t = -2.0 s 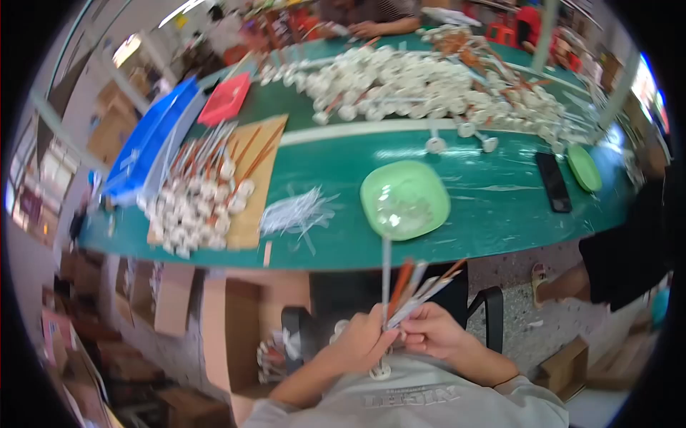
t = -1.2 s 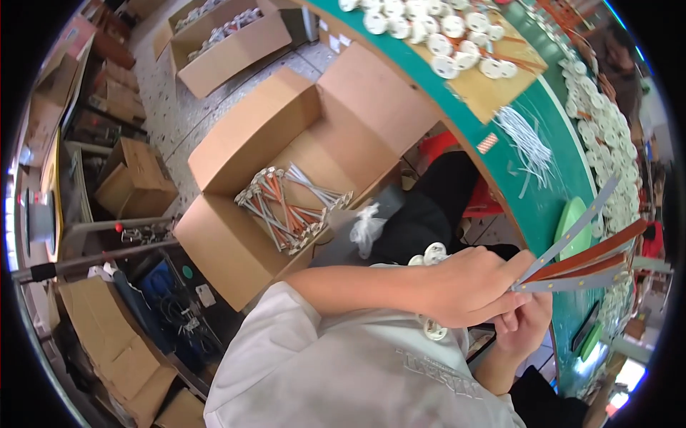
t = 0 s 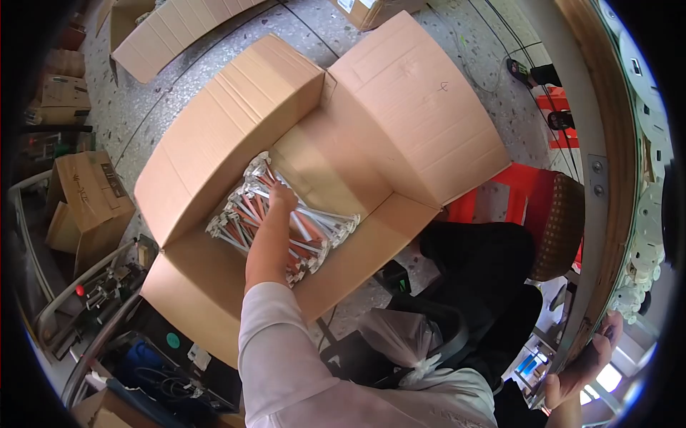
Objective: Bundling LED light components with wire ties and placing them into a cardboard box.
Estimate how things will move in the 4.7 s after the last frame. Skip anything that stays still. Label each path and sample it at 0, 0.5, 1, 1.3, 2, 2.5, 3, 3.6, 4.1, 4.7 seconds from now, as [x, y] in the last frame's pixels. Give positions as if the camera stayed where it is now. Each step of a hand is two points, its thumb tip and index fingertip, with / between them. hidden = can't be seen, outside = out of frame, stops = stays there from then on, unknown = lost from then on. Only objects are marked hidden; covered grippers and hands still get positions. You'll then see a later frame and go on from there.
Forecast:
bundle of LED strips with white bases: [283, 199] [299, 223] hidden hidden hidden hidden hidden hidden hidden hidden
left hand: [293, 199]/[288, 200] [326, 244]/[321, 238] [515, 355]/[513, 344] unknown
right hand: [548, 379]/[600, 330] [537, 375]/[590, 327] [558, 373]/[581, 365] [589, 389]/[596, 391] unknown

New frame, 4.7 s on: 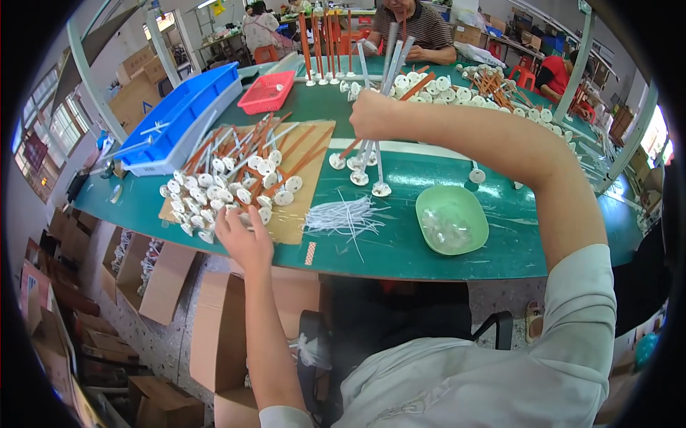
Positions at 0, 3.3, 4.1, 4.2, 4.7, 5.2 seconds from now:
bundle of LED strips with white bases: [372, 123] hidden [384, 102] [381, 103] [398, 109] [400, 109]
left hand: [253, 207]/[240, 209] [151, 92]/[156, 95] [392, 127]/[392, 122] [397, 132]/[395, 123] [406, 127]/[405, 125] [413, 91]/[398, 71]

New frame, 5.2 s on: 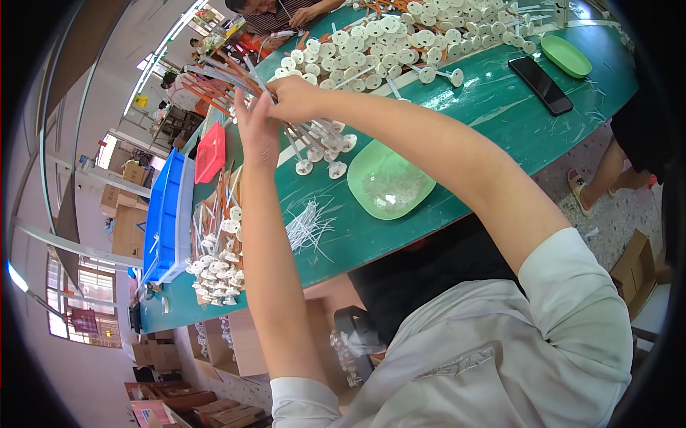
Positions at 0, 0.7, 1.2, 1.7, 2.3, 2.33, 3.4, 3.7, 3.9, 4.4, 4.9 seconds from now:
bundle of LED strips with white bases: [279, 112] [277, 111] [267, 225] [412, 314] [376, 319] [375, 319] [348, 320] [355, 320] [369, 317] [414, 284] [414, 288]
white wire tie: hidden hidden hidden hidden hidden hidden [328, 227] [343, 278] [364, 307] [397, 285] [412, 293]
left hand: [266, 97]/[252, 84] [274, 57]/[253, 58] [339, 253]/[274, 192] [443, 349]/[447, 319] [391, 328]/[397, 309] [387, 328]/[392, 309] [342, 323]/[359, 318] [353, 329]/[355, 293] [364, 324]/[371, 284] [422, 292]/[423, 280] [425, 314]/[422, 284]
right hand: [259, 119]/[260, 106] [269, 133]/[268, 110] [203, 214]/[210, 193] [378, 328]/[387, 319] [353, 335]/[354, 318] [353, 335]/[353, 317] [335, 231]/[343, 227] [354, 271]/[349, 269] [391, 294]/[385, 292] [431, 303]/[402, 293] [429, 308]/[415, 298]

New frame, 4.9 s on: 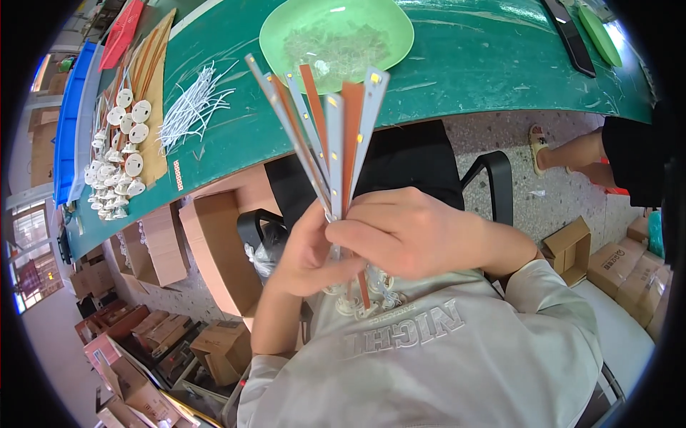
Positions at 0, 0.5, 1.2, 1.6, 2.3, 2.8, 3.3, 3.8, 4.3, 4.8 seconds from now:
bundle of LED strips with white bases: [339, 209] [347, 229] [347, 194] [347, 195] [358, 205] [347, 206] [341, 205] [343, 200] [338, 203] [349, 202]
white wire tie: [334, 220] [352, 243] [361, 197] [362, 199] [368, 219] [363, 208] [355, 210] [360, 203] [345, 207] [351, 211]
left hand: [350, 252]/[351, 204] [336, 237]/[354, 209] [346, 199]/[362, 186] [349, 200]/[363, 184] [353, 208]/[375, 195] [349, 208]/[359, 204] [340, 207]/[354, 201] [344, 204]/[352, 208] [340, 206]/[341, 204] [366, 218]/[350, 201]
right hand: [358, 248]/[339, 232] [373, 244]/[364, 244] [378, 209]/[378, 200] [390, 213]/[402, 201] [384, 213]/[386, 205] [377, 197]/[372, 199] [373, 210]/[368, 198] [372, 198]/[369, 202] [362, 209]/[363, 213] [367, 204]/[361, 207]

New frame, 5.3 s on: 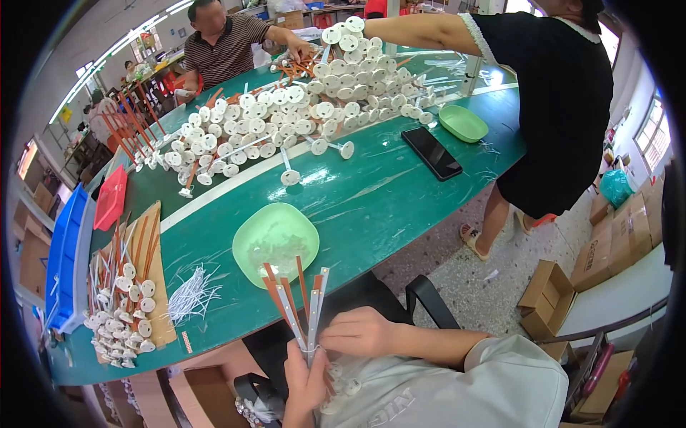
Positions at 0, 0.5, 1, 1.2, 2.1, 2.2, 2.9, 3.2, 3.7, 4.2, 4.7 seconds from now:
bundle of LED strips with white bases: [308, 345] [310, 346] [241, 382] outside [249, 378] [240, 380] [273, 376] [267, 377] [267, 371] [257, 379] hidden
left hand: [320, 350]/[313, 346] [321, 351]/[314, 348] [241, 367]/[236, 362] [164, 419]/[153, 412] [248, 380]/[245, 375] [245, 380]/[241, 377] [274, 367]/[275, 381] [278, 358]/[267, 359] [278, 355]/[274, 357] [258, 358]/[254, 359] [120, 357]/[117, 353]
right hand: [336, 345]/[327, 340] [326, 346]/[324, 344] [267, 382]/[275, 388] [201, 376]/[200, 371] [189, 362]/[159, 345] [194, 362]/[160, 344] [197, 359]/[161, 341] [201, 357]/[163, 338] [205, 354]/[165, 333] [191, 368]/[172, 356] [174, 370]/[162, 360]

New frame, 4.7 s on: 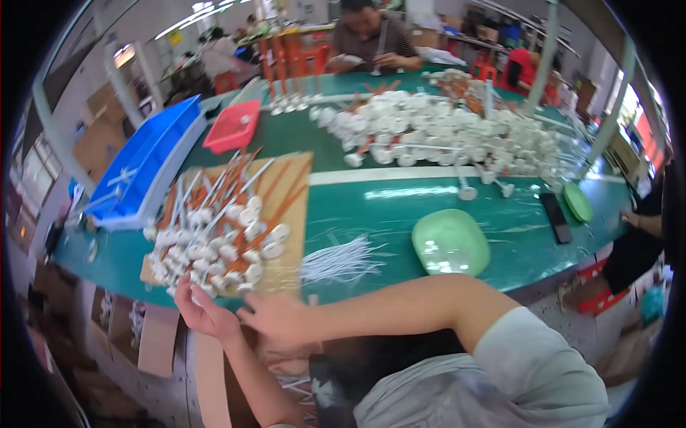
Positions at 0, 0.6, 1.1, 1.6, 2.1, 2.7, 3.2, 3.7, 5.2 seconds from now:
bunch of LED strips with white bases: hidden hidden hidden [246, 204] [251, 186] [251, 151] [352, 133] [368, 144] hidden
left hand: [194, 290]/[190, 283] [251, 256]/[219, 253] [251, 260]/[225, 256] [254, 260]/[226, 256] [250, 257]/[223, 254] [245, 255]/[222, 254] [285, 194]/[259, 178] [383, 160]/[368, 151] [184, 211]/[167, 219]
right hand: [264, 328]/[253, 313] [318, 197]/[307, 192] [257, 196]/[226, 203] [247, 209]/[224, 210] [255, 190]/[241, 190] [252, 161]/[249, 148] [349, 142]/[352, 135] [363, 154]/[366, 148] unknown

